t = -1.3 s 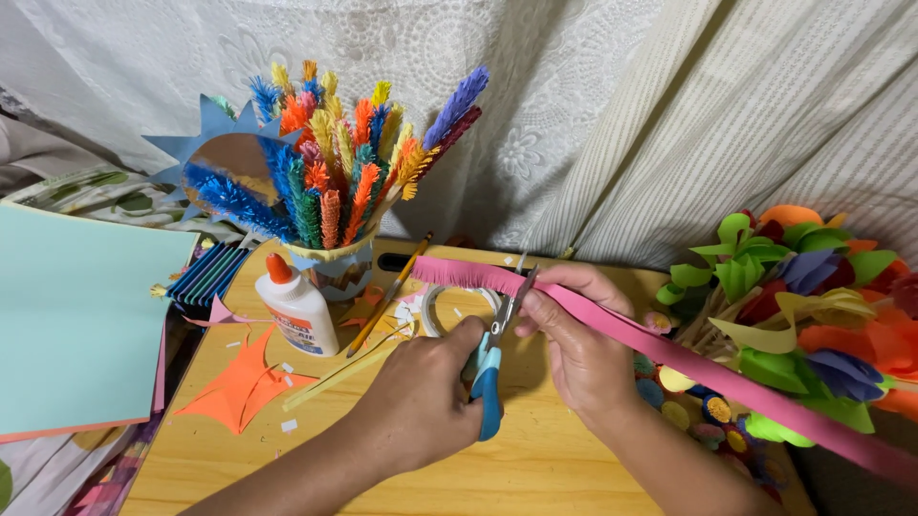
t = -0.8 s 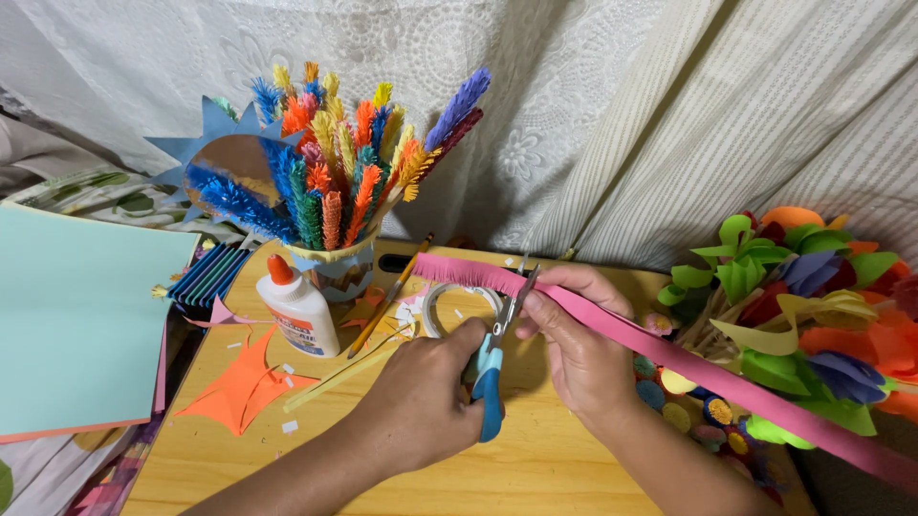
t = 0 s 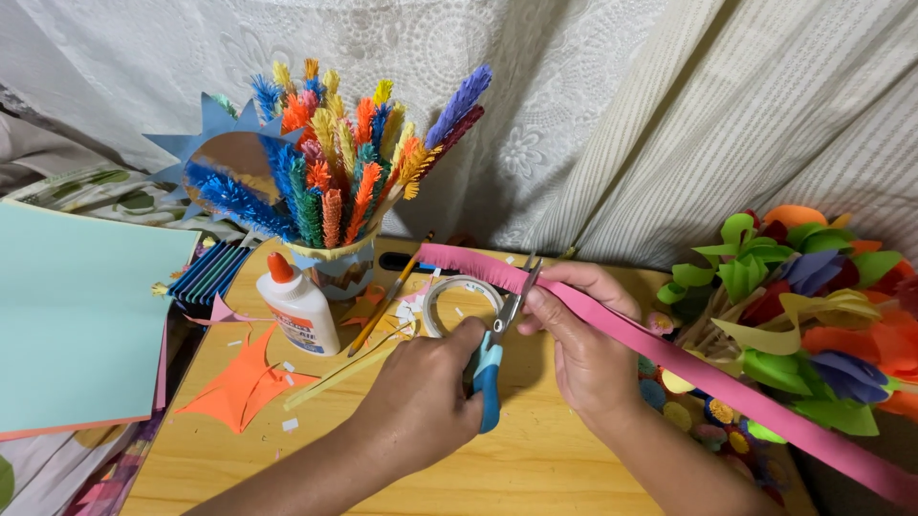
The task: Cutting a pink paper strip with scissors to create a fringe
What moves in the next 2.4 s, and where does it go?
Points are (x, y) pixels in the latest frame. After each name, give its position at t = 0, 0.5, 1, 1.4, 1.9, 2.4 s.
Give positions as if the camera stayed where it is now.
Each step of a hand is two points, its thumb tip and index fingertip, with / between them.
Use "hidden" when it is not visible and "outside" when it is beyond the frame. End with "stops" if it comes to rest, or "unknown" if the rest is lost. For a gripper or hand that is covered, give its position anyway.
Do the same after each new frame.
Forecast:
left hand: (469, 392)/(478, 361) (473, 397)/(490, 346) (475, 401)/(493, 340) (471, 395)/(486, 354) stops

